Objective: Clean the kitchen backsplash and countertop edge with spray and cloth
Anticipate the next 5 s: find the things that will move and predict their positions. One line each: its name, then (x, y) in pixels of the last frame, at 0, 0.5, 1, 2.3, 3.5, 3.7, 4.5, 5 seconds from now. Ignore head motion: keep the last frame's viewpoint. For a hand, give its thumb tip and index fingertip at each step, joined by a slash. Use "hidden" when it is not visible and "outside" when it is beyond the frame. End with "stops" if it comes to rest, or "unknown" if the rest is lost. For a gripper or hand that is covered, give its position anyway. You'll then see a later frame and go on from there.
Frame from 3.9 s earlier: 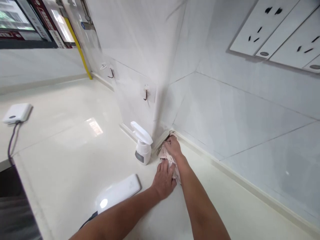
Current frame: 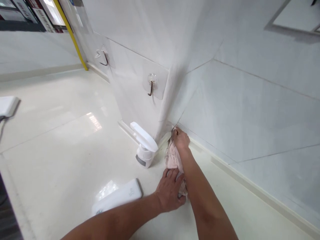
pink cloth with purple band: (174, 159) (182, 166) (178, 163) (173, 156) (190, 168) (186, 168) (176, 153) (183, 160)
left hand: (183, 198)/(184, 175) (184, 198)/(185, 177) (182, 197)/(184, 177) (183, 192)/(185, 177) (186, 199)/(187, 179) (183, 195)/(185, 181) (181, 193)/(184, 176) (182, 191)/(180, 181)
right hand: (176, 130)/(174, 130) (176, 134)/(174, 130) (177, 132)/(175, 130) (175, 127)/(172, 125) (166, 137)/(163, 137) (160, 143)/(158, 144) (180, 146)/(182, 140) (200, 145)/(196, 149)

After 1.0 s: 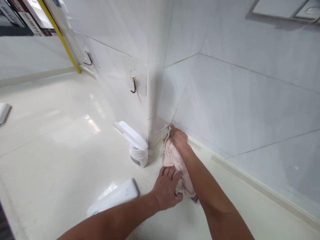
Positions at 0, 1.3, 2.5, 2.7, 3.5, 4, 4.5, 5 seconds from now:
pink cloth with purple band: (174, 160) (169, 154) (186, 165) (183, 165) (172, 151) (179, 157) (196, 72) (173, 127)
left hand: (180, 194)/(182, 174) (181, 189)/(182, 174) (184, 196)/(184, 176) (181, 192)/(183, 178) (179, 190)/(181, 173) (179, 188)/(177, 178) (184, 197)/(179, 178) (185, 199)/(180, 177)
right hand: (173, 130)/(171, 128) (170, 125)/(167, 123) (161, 136)/(158, 135) (156, 141)/(154, 142) (176, 143)/(178, 137) (195, 141)/(192, 146) (186, 74)/(202, 54) (181, 102)/(183, 95)

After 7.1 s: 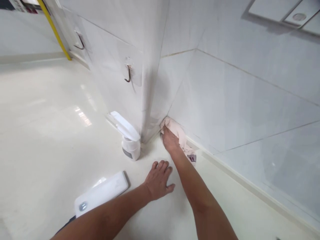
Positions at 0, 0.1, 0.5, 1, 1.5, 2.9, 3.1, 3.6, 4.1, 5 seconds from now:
pink cloth with purple band: (178, 135) (179, 133) (189, 143) (179, 134) (216, 167) (226, 162) (273, 133) (198, 150) (197, 129) (192, 60)
right hand: (165, 134)/(164, 126) (169, 136)/(169, 127) (181, 146)/(189, 140) (165, 137)/(172, 129) (217, 172)/(226, 164) (225, 164)/(231, 160) (234, 130)/(252, 126) (205, 152)/(201, 144) unknown

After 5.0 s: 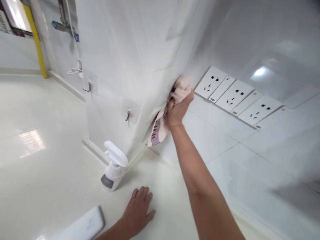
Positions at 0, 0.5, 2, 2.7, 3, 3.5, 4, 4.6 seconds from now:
pink cloth with purple band: (170, 108) (148, 158) (274, 150) (265, 140) (276, 148) (272, 145) (268, 144) (257, 146)
left hand: (152, 212)/(152, 197) (151, 209)/(152, 196) (152, 205)/(151, 193) stops
right hand: (175, 102)/(185, 88) (150, 162)/(147, 159) (279, 144)/(298, 135) (286, 114)/(300, 114) (300, 133)/(317, 124) (273, 125)/(276, 115) (278, 116)/(276, 112) (265, 126)/(262, 118)

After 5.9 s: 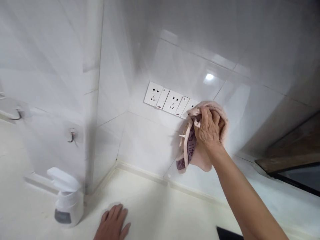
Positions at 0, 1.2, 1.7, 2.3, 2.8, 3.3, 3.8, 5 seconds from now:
pink cloth with purple band: (201, 136) (182, 162) (166, 205) (166, 216) (166, 227) outside (159, 230) outside
left hand: (129, 224)/(127, 212) (128, 224)/(127, 212) (126, 222)/(126, 212) (123, 223)/(125, 213) outside/(168, 237) outside (161, 200)/(166, 206) (162, 232)/(158, 235)
right hand: (194, 122)/(200, 109) (184, 148)/(181, 144) (189, 177)/(184, 179) unknown

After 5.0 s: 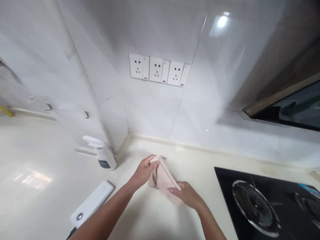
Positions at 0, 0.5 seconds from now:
pink cloth with purple band: (164, 179) (185, 152)
left hand: (159, 161)/(158, 164) (157, 140)/(157, 138)
right hand: (171, 187)/(172, 191) (199, 123)/(179, 120)

